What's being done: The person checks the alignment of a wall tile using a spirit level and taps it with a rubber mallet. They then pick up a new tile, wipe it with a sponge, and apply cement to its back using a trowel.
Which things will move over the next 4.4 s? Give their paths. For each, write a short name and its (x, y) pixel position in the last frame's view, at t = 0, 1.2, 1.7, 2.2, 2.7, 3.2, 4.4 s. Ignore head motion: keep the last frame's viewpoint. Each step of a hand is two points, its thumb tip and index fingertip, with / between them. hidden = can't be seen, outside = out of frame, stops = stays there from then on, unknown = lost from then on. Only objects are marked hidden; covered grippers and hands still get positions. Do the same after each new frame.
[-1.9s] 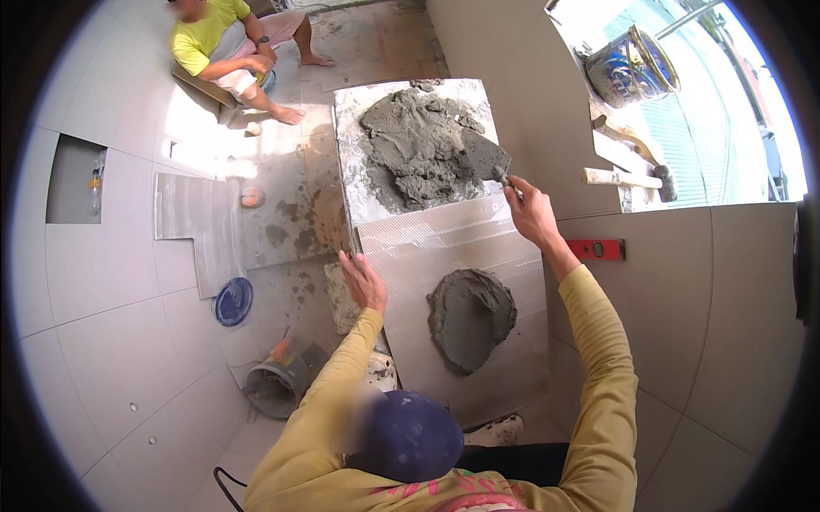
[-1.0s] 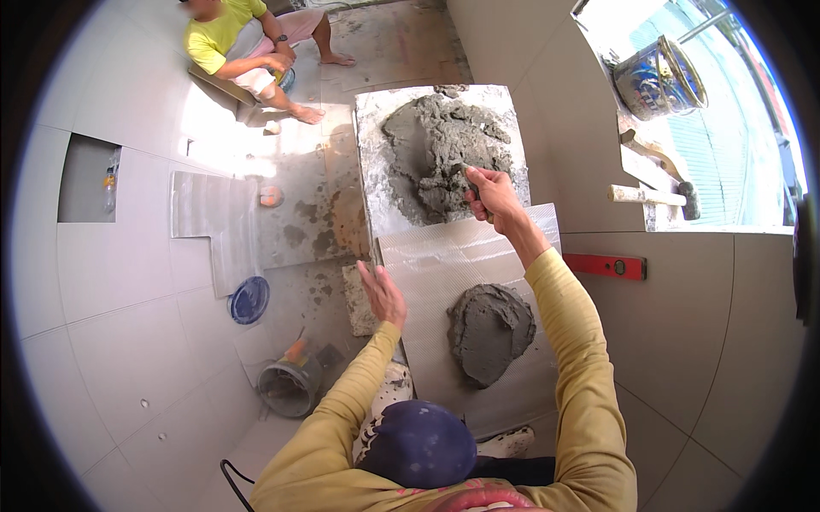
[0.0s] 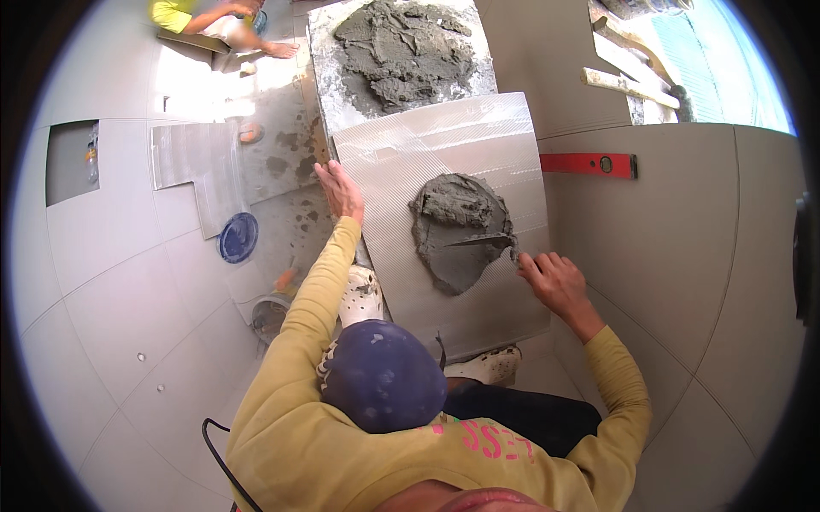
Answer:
metal cement trowel: (489, 241) (441, 169) (424, 173) (452, 152) (468, 144) (414, 168) (427, 170)
right hand: (524, 265)/(524, 252) (457, 195)/(461, 215) (451, 184)/(465, 174) (479, 177)/(491, 169) (496, 168)/(508, 162) (440, 180)/(452, 203) (443, 177)/(459, 180)

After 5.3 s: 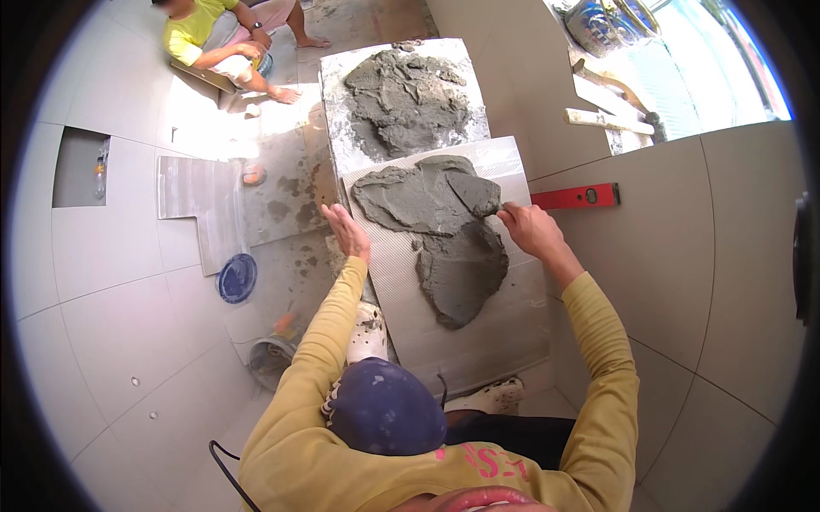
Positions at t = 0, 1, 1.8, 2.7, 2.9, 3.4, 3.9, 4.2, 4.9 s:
metal cement trowel: (479, 197) (465, 148) (412, 137) (469, 150) (514, 161) (522, 185) (510, 198) (513, 201) (500, 200)
right hand: (505, 211)/(516, 213) (490, 180)/(499, 177) (422, 140)/(432, 151) (498, 157)/(484, 172) (526, 204)/(522, 198) (523, 232)/(530, 217) (527, 231)/(534, 223) (526, 221)/(532, 217) (522, 219)/(526, 235)

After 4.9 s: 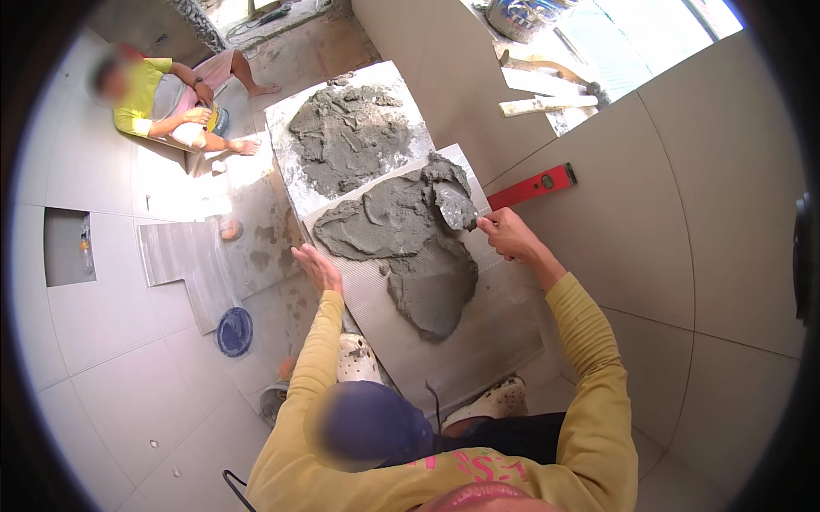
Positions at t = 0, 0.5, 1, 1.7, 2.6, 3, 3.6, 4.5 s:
metal cement trowel: (457, 209) (479, 221) (466, 209) (462, 164) (476, 210) (491, 212) (479, 225) (491, 255)
right hand: (482, 223)/(490, 237) (501, 224)/(502, 238) (489, 215)/(501, 220) (487, 171)/(501, 183) (501, 223)/(504, 235) (509, 238)/(520, 243) (501, 239)/(506, 253) (509, 277)/(521, 279)

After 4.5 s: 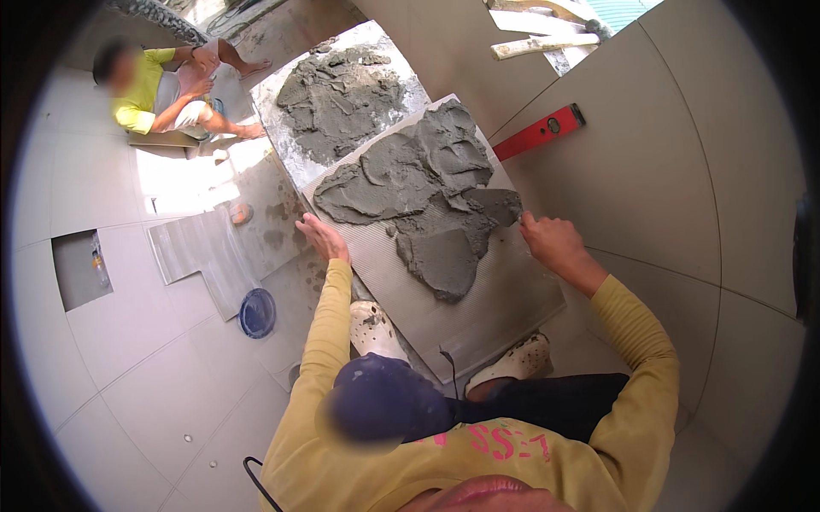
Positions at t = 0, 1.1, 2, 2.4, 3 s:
metal cement trowel: (500, 206) (440, 247) (413, 217) (405, 143) (328, 65)
right hand: (521, 229)/(534, 230) (466, 255)/(478, 261) (448, 235)/(453, 225) (429, 154)/(436, 147) (326, 59)/(341, 60)

